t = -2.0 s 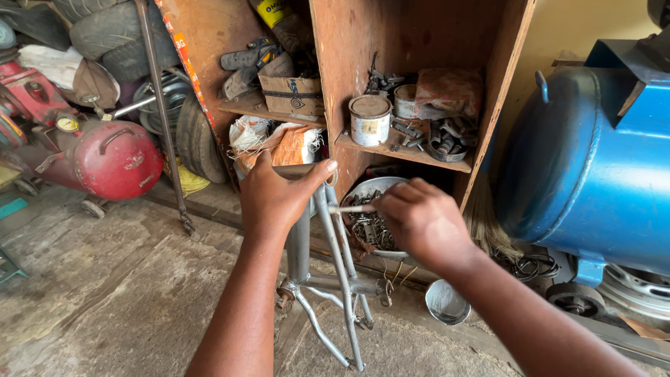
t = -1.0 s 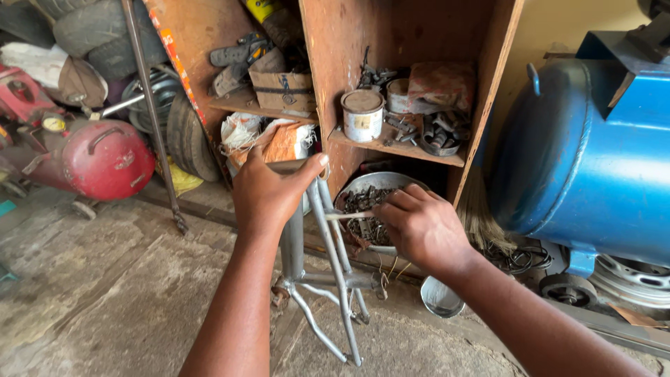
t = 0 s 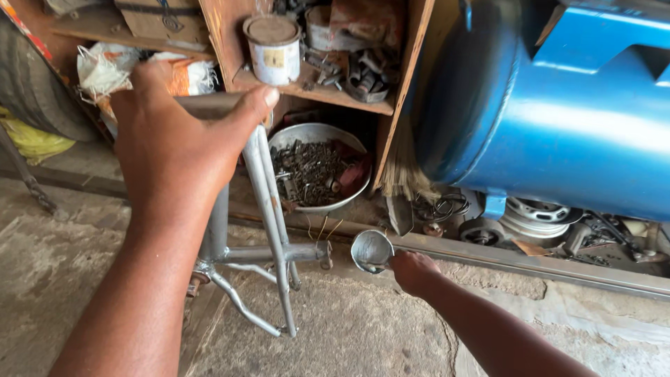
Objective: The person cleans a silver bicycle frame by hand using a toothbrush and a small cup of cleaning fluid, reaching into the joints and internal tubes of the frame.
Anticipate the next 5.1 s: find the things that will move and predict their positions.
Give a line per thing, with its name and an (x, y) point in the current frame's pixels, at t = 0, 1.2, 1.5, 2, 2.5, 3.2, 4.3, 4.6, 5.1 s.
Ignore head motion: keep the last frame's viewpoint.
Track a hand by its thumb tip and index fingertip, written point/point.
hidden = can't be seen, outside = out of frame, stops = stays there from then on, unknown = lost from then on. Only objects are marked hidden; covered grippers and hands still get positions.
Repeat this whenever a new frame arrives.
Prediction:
silver bicycle frame: (246, 215) (271, 258) (270, 248) (259, 245) (260, 241) (264, 241) (266, 239) (269, 238) (273, 237)
white toothbrush: (381, 265) (445, 231) (396, 200) (344, 198) (330, 237) (344, 236) (326, 255) (347, 246) (336, 248)
left hand: (267, 104)/(163, 71) (295, 126)/(163, 66) (294, 98)/(158, 68) (271, 98)/(146, 65) (289, 101)/(167, 63) (297, 106)/(178, 61) (301, 110)/(204, 76) (300, 108)/(199, 75) (292, 101)/(185, 85)
right hand: (397, 266)/(396, 266) (435, 248)/(426, 245) (428, 230)/(415, 210) (395, 203)/(371, 189) (368, 231)/(346, 226) (378, 229)/(355, 226) (368, 249)/(350, 256) (387, 240)/(359, 247) (385, 248)/(363, 247)

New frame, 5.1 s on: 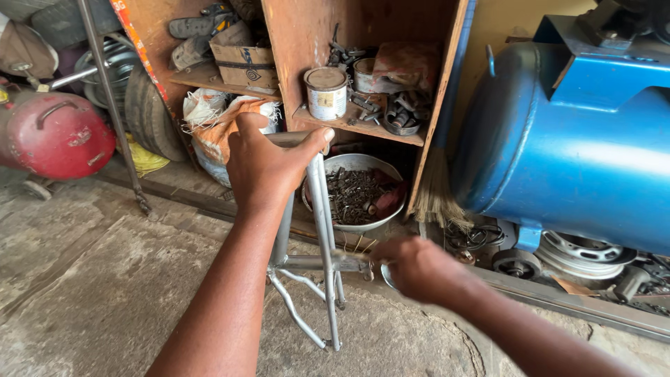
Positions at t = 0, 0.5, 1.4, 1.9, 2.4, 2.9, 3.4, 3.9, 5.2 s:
silver bicycle frame: (307, 232) (294, 237) (279, 245) (280, 242) (273, 244) (260, 242) (263, 249) (272, 245) (277, 246)
white toothbrush: (359, 257) (358, 261) (349, 256) (350, 249) (347, 245) (281, 273) (287, 239) (313, 234) (297, 245)
left hand: (327, 139)/(262, 128) (300, 131)/(218, 120) (267, 135)/(185, 136) (275, 133)/(188, 132) (268, 132)/(177, 130) (257, 137)/(172, 133) (269, 146)/(183, 129) (281, 142)/(195, 121) (301, 140)/(214, 114)
right hand: (399, 260)/(382, 259) (384, 274)/(372, 275) (375, 283)/(369, 277) (376, 271)/(367, 261) (364, 272)/(358, 249) (312, 294)/(301, 280) (307, 237)/(301, 240) (338, 240)/(340, 234) (304, 256)/(307, 264)

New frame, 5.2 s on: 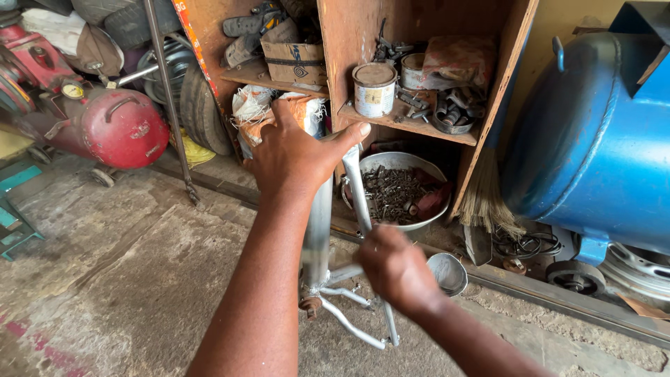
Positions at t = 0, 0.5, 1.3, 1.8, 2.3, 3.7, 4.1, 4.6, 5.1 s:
silver bicycle frame: (335, 239) (334, 236) (335, 244) (350, 241) (361, 234) (360, 237) (376, 272) (366, 323) (348, 317)
white toothbrush: (353, 239) (352, 288) (393, 283) (483, 274) (464, 297) (484, 260) (567, 126) outside (552, 128)
left hand: (365, 132)/(277, 104) (356, 129)/(269, 97) (354, 136)/(278, 104) (366, 147)/(299, 101) (378, 159)/(314, 101) (384, 141)/(306, 95) (417, 191)/(334, 89) (344, 286)/(319, 142) (315, 295)/(302, 171)
right hand: (359, 251)/(362, 259) (364, 288)/(367, 287) (403, 302)/(411, 302) (490, 300)/(499, 290) (482, 303)/(471, 296) (497, 282)/(487, 279) (577, 172)/(559, 159) outside (579, 189)/(551, 176)

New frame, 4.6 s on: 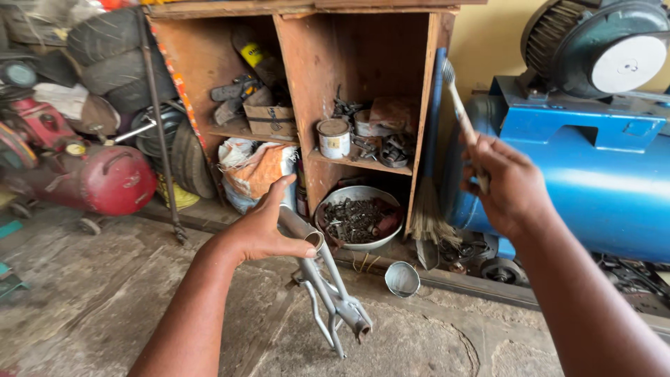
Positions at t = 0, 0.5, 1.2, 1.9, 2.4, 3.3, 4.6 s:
silver bicycle frame: (325, 281) (314, 276) (315, 265) (297, 272) (315, 284) (303, 295) (308, 289)
white toothbrush: (464, 120) (404, 163) (393, 179) (367, 223) (374, 272) (370, 280) (361, 278)
left hand: (310, 255)/(291, 177) (293, 262)/(282, 194) (284, 254)/(286, 192) (264, 254)/(257, 195) (280, 304)/(304, 213) (245, 324)/(281, 227) (276, 315)/(298, 218)
right hand: (476, 145)/(465, 142) (420, 190)/(409, 185) (405, 209)/(394, 196) (384, 247)/(376, 238) (398, 289)/(386, 275) (390, 291)/(376, 287) (383, 294)/(371, 289)

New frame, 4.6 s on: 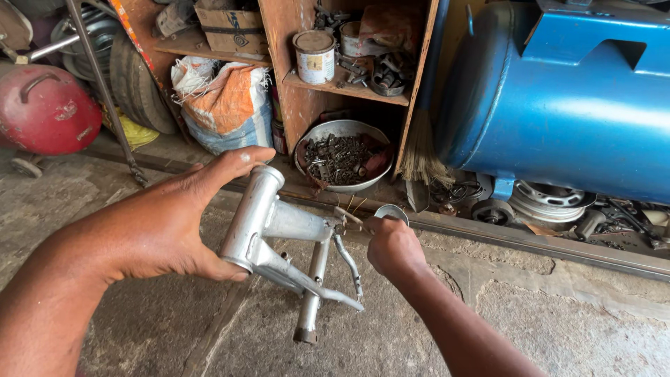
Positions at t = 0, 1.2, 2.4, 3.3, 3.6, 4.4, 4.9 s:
silver bicycle frame: (293, 246) (287, 239) (279, 233) (248, 210) (253, 205) (272, 204) (307, 211)
white toothbrush: (354, 219) (320, 217) (331, 218) (319, 227) (323, 222) (343, 222) (417, 172)
left hand: (250, 283)/(273, 147) (266, 252)/(263, 116) (258, 231)/(229, 107) (211, 215)/(188, 114) (211, 216)/(202, 113) (223, 216)/(221, 117) (323, 147)/(248, 103)
right hand: (380, 236)/(366, 230) (345, 245)/(333, 229) (358, 244)/(344, 230) (343, 231)/(327, 225) (346, 230)/(332, 223) (366, 229)/(357, 227) (415, 204)/(415, 190)

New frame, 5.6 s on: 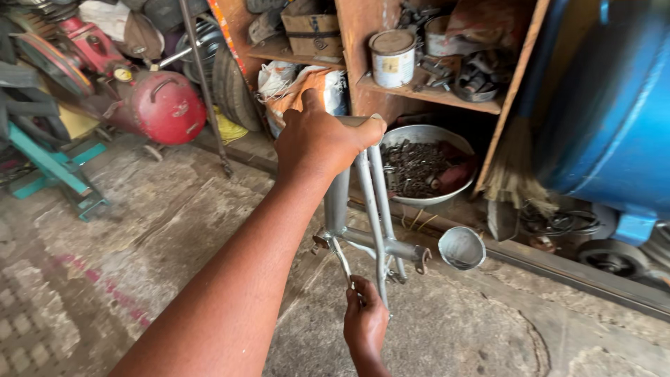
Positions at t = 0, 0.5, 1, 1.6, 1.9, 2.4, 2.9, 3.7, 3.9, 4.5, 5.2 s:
silver bicycle frame: (358, 215) (350, 211) (352, 212) (358, 211) (384, 212) (404, 224) (376, 222) (367, 225) (364, 217) (351, 215) (341, 221)
white toothbrush: (345, 267) (337, 261) (335, 257) (343, 266) (347, 248) (360, 255) (360, 287) (481, 255) (467, 258) (471, 259) (450, 251)
left hand: (378, 129)/(307, 95) (370, 133)/(301, 93) (369, 131)/(296, 90) (377, 125)/(302, 86) (414, 123)/(334, 79) (438, 132)/(348, 76) (402, 125)/(308, 81) (381, 131)/(287, 79) (365, 137)/(279, 92) (329, 145)/(242, 107) (282, 146)/(245, 130)
right hand: (351, 292)/(355, 280) (350, 283)/(347, 272) (348, 284)/(345, 274) (356, 290)/(351, 276) (356, 269)/(343, 250) (364, 281)/(352, 266) (376, 316)/(366, 294) (486, 271)/(488, 267) (481, 271)/(479, 268) (479, 275)/(479, 270) (443, 284)/(435, 274)

